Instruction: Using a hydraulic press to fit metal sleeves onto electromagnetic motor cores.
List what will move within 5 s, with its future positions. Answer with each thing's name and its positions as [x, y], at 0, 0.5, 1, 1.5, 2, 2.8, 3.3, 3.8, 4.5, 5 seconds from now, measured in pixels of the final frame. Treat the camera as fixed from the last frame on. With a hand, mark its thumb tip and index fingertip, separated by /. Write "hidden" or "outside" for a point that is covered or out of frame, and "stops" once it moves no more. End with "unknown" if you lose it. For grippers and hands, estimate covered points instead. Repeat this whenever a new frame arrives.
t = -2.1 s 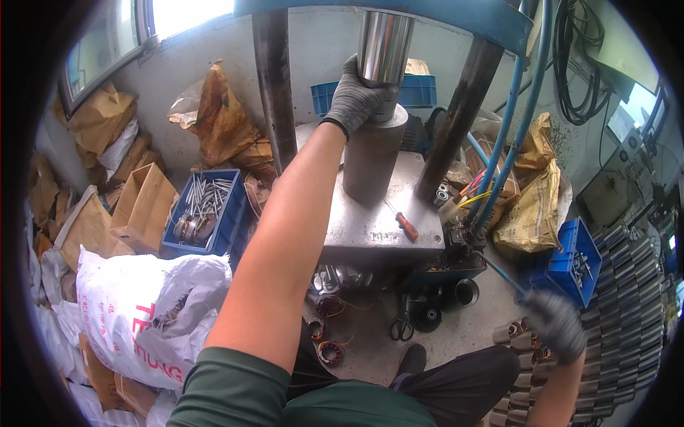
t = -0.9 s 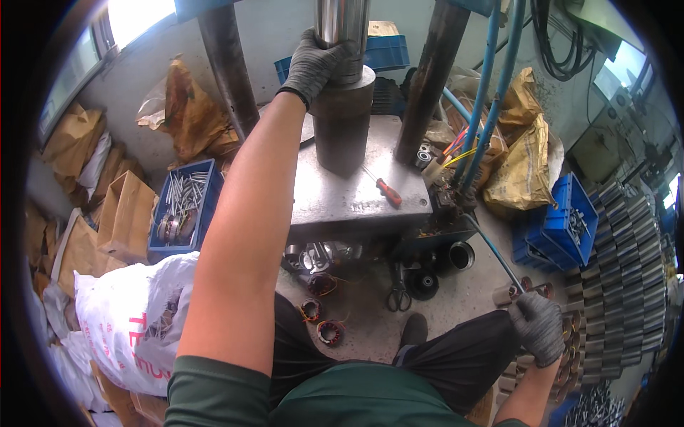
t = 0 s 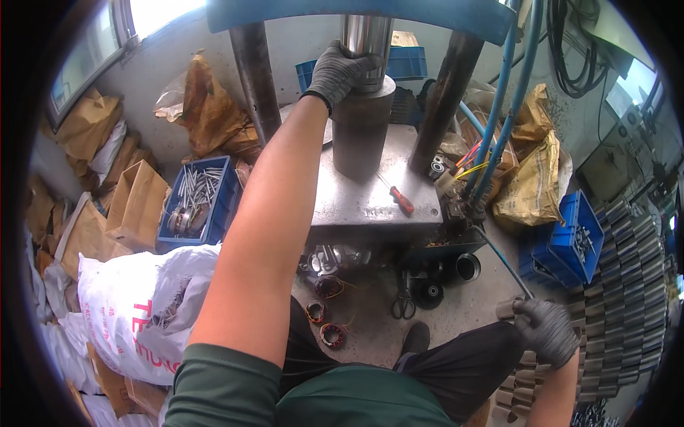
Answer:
shiny steel motor sleeve: [367, 45] [364, 46] [364, 48] [364, 50] [364, 51] [365, 50] [366, 52] [366, 51] [364, 50] [368, 63]
press control lever with ball knob: [508, 266] [509, 268] [508, 266] [507, 265] [508, 265] [507, 263] [507, 267] [508, 263] [526, 207] [533, 209]
left hand: [380, 61]/[353, 56] [378, 62]/[353, 55] [377, 65]/[351, 59] [378, 67]/[352, 60] [378, 66]/[353, 60] [378, 68]/[353, 61] [378, 68]/[352, 61] [380, 67]/[355, 60] [382, 63]/[356, 47] [378, 86]/[349, 59]
right hand: [521, 320]/[518, 310] [522, 324]/[518, 316] [523, 322]/[518, 314] [526, 320]/[518, 312] [526, 320]/[518, 310] [525, 319]/[518, 310] [526, 322]/[517, 312] [531, 312]/[522, 302] [566, 155]/[567, 135] [565, 147]/[575, 138]

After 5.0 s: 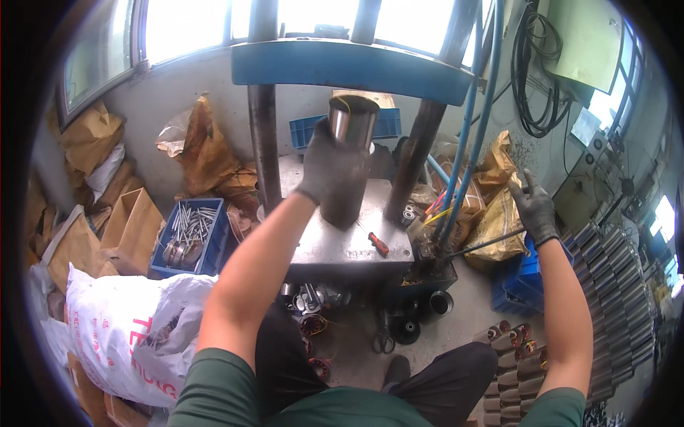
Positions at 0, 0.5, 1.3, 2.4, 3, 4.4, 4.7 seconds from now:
shiny steel motor sleeve: [352, 128] [326, 222] [267, 205] [385, 258] [462, 358] [496, 328] hidden
press control lever with ball knob: [492, 241] [484, 282] stops
dark steel cylindrical mandrel: hidden hidden [356, 173] [345, 130] stops
left hand: [359, 148]/[336, 124] [329, 218]/[332, 215] [269, 197]/[275, 197] [373, 282]/[371, 235] [344, 330]/[358, 315] [327, 326]/[339, 306] [344, 287]/[352, 267]
right hand: [512, 184]/[523, 175] [412, 309]/[412, 283] [353, 192]/[370, 150] [394, 261]/[382, 252] [464, 359]/[462, 361] [503, 314]/[501, 315] [452, 297]/[450, 297]

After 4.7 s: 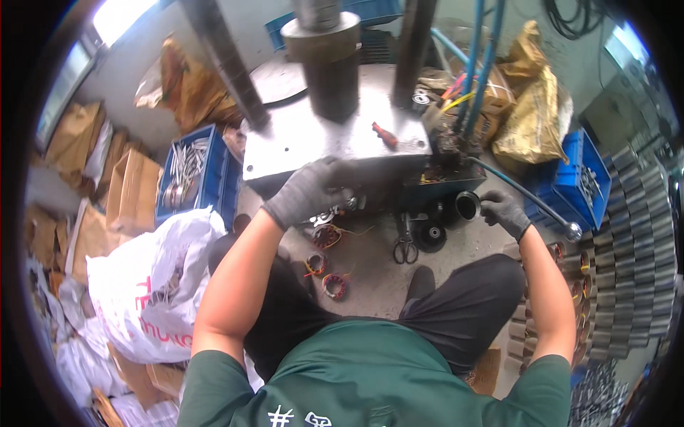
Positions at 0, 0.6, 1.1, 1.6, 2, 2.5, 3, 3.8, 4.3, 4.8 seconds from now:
motor core with red windings and colored wires: hidden hidden hidden [372, 218] [397, 180] [400, 183] [410, 179] [395, 176] [394, 184] [396, 189]
left hand: [347, 194]/[355, 167] [362, 186]/[365, 163] [366, 187]/[369, 167] [366, 178]/[366, 159] [383, 194]/[384, 166] [374, 182]/[379, 162] [248, 132]/[260, 123] [163, 261]/[165, 262] [175, 266]/[178, 268] [187, 276]/[191, 279]
right hand: [484, 205]/[481, 203] [340, 256]/[334, 255] [341, 261]/[339, 257] [374, 232]/[377, 216] [404, 201]/[408, 188] [417, 192]/[414, 183] [433, 183]/[420, 173] [422, 176]/[409, 171] [424, 182]/[411, 175] [425, 186]/[414, 179]

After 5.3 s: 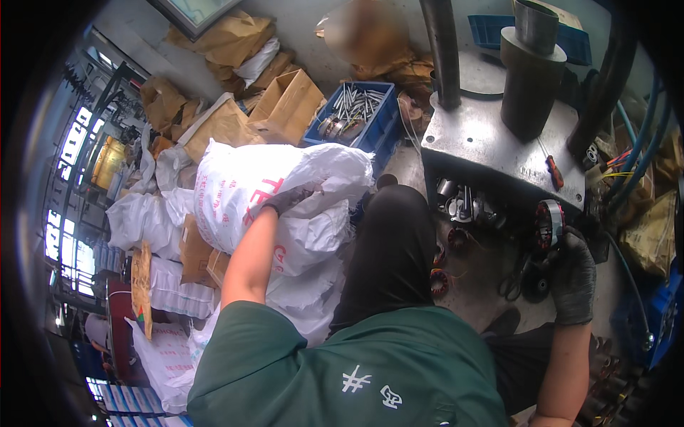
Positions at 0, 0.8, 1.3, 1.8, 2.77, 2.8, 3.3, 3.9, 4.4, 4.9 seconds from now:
motor core with red windings and colored wires: [548, 226] [544, 210] [542, 208] [537, 189] [546, 230] [546, 231] [548, 228] stops
left hand: [309, 195]/[312, 197] [514, 190]/[518, 187] [539, 201]/[544, 184] [532, 182]/[537, 173] [544, 227]/[554, 217] [542, 232]/[551, 219] [541, 220]/[548, 197] [536, 194]/[542, 187] [536, 195]/[538, 193] [544, 207]/[542, 197]
right hand: [570, 237]/[566, 227] [540, 237]/[549, 219] [555, 239]/[554, 215] [564, 224]/[573, 200] [567, 219]/[549, 216] [564, 220]/[545, 214] [553, 236]/[550, 207] [562, 239]/[553, 212] stops

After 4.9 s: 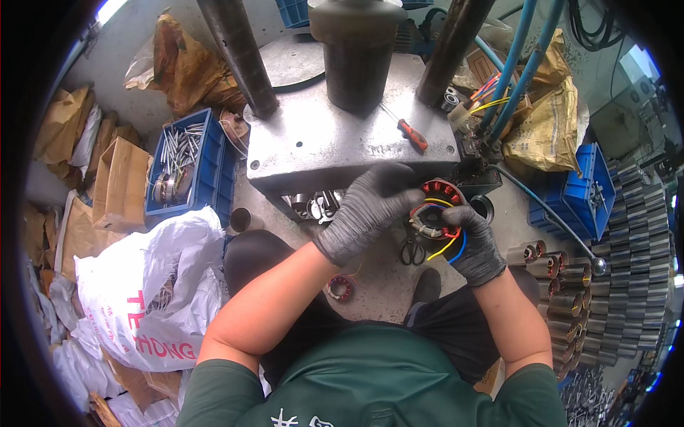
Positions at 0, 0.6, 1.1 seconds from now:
left hand: [418, 190]/[411, 176] [426, 213]/[420, 185] [433, 215]/[421, 187]
right hand: [449, 217]/[429, 189] [435, 224]/[429, 183] [436, 229]/[430, 184]

